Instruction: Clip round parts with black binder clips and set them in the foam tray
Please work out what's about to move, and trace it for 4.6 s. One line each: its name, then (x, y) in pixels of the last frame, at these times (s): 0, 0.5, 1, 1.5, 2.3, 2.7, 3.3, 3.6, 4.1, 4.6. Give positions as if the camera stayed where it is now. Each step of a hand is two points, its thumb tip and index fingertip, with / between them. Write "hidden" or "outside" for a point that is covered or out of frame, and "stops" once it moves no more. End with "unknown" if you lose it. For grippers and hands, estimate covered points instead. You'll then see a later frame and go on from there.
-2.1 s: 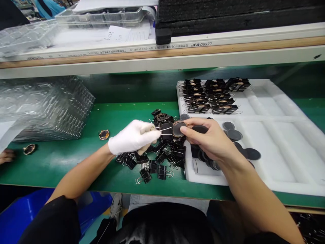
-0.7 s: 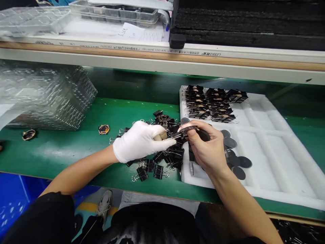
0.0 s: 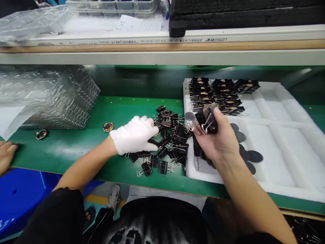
rose-gold watch case with dark disc pads: (209, 110) (170, 145) (179, 134) (192, 138) (188, 134) (194, 136) (196, 142) (194, 145) (189, 139) (210, 139)
black binder clip: (205, 121) (183, 145) (193, 138) (211, 141) (206, 136) (209, 135) (207, 140) (204, 143) (217, 141) (228, 140)
black binder clip: hidden hidden hidden (170, 120) (172, 126) (181, 142) (183, 147) (184, 151) (182, 143) (197, 144)
left hand: (158, 146)/(153, 136) (161, 132)/(156, 133) (168, 161)/(159, 154) (166, 129)/(156, 131) (165, 133)/(157, 135) (175, 149)/(163, 151) (178, 155)/(166, 156) (180, 159)/(167, 159) (180, 139)/(174, 148) (177, 144)/(178, 140)
right hand: (208, 108)/(203, 114) (166, 146)/(164, 145) (172, 135)/(170, 135) (180, 136)/(174, 135) (185, 136)/(182, 137) (193, 141)/(193, 142) (193, 150)/(191, 151) (192, 153)/(195, 157) (197, 145)/(184, 138) (200, 145)/(194, 140)

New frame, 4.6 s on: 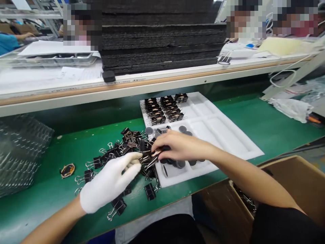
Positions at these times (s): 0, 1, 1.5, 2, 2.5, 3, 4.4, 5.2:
rose-gold watch case with dark disc pads: (154, 152) (188, 98) (180, 106) stops
black binder clip: (162, 149) (192, 98) (181, 107) (181, 107) (181, 107) (181, 107) hidden hidden
black binder clip: (147, 159) (183, 99) (175, 109) (175, 109) (175, 109) (175, 109) hidden hidden
rose-gold watch case: (68, 170) (68, 170) (68, 170) (65, 168) (119, 161) (129, 156) hidden hidden
dark round disc pad: hidden hidden (187, 136) (161, 145) (121, 158) (131, 155) hidden hidden
left hand: (138, 164)/(142, 158) (119, 147)/(100, 154) (64, 156)/(60, 158) (79, 169)/(72, 164) (129, 164)/(123, 154) (133, 158)/(129, 146) unknown
right hand: (157, 157)/(152, 154) (185, 103)/(183, 100) (186, 138)/(184, 134) unknown

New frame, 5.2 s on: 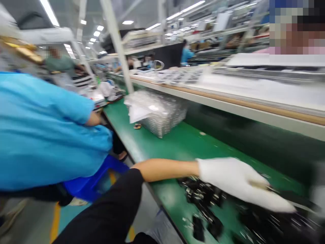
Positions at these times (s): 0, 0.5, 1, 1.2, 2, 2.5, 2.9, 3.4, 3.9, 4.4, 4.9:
black binder clip: hidden hidden hidden hidden hidden hidden (297, 201) (295, 213) (278, 226) outside outside
left hand: (281, 210)/(243, 195) (297, 219)/(256, 204) (302, 222)/(265, 209) (306, 225)/(268, 211) outside/(267, 224) (244, 230)/(246, 240) (302, 212)/(274, 200) (289, 220)/(280, 195) (267, 234)/(237, 198) (287, 235)/(250, 204) outside/(253, 230)

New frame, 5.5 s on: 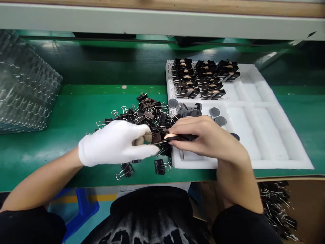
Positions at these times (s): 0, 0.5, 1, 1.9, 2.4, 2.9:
rose-gold watch case: (171, 136) (161, 122) (161, 127) (239, 80) (240, 77) (243, 77)
dark round disc pad: (172, 139) (162, 123) (161, 130) hidden hidden hidden
black binder clip: (186, 138) (175, 120) (175, 124) (252, 79) (248, 77) hidden
black binder clip: (158, 139) (149, 121) (150, 125) (226, 84) (230, 79) (232, 79)
left hand: (155, 144)/(140, 148) (155, 127)/(147, 135) (155, 134)/(148, 140) (145, 132)/(150, 117) (146, 130)/(148, 118) (145, 130)/(150, 120)
right hand: (171, 141)/(167, 143) (181, 124)/(182, 98) (164, 131)/(165, 124) (236, 89)/(236, 81) (233, 82)/(235, 77) (235, 82)/(240, 75)

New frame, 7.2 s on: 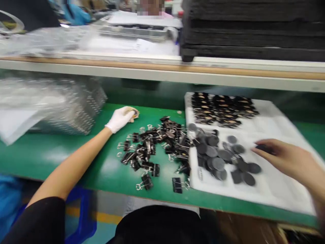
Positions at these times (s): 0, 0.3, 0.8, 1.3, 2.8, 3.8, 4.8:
rose-gold watch case: (134, 113) (135, 112) (135, 113) (135, 113) (136, 114) (165, 128) (160, 123)
black round disc pads: (264, 148) (274, 155) (264, 153) (267, 123) (245, 111) (242, 26) (186, 46)
left hand: (134, 112)/(135, 112) (135, 110)/(135, 110) (135, 111)/(136, 111) (135, 111)/(136, 111) (136, 112)/(137, 112) (167, 121)/(169, 122) (164, 117)/(168, 117)
right hand: (246, 144)/(252, 146) (261, 150)/(255, 148) (266, 158)/(258, 147) (262, 128)/(259, 120) (236, 113)/(228, 108) (237, 31)/(225, 29) (179, 41)/(186, 39)

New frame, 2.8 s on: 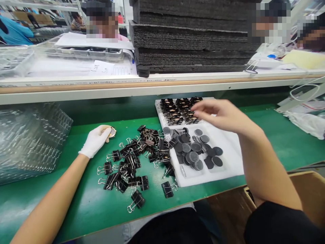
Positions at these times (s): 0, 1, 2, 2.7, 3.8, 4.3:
rose-gold watch case: (111, 132) (142, 140) (136, 137) (134, 136) (145, 131) (145, 135)
black round disc pads: (197, 112) (173, 57) (142, 68) hidden hidden hidden
grey round disc pad: hidden hidden hidden (161, 71) (146, 137) (145, 133)
left hand: (111, 130)/(112, 130) (142, 134)/(145, 133) (137, 131)/(142, 130) (135, 131)/(138, 130) (144, 127)/(146, 123) (149, 134)/(151, 126)
right hand: (192, 114)/(187, 111) (171, 61)/(164, 58) (135, 65)/(140, 62) (161, 75)/(158, 69) (153, 145)/(147, 153) (157, 145)/(148, 147)

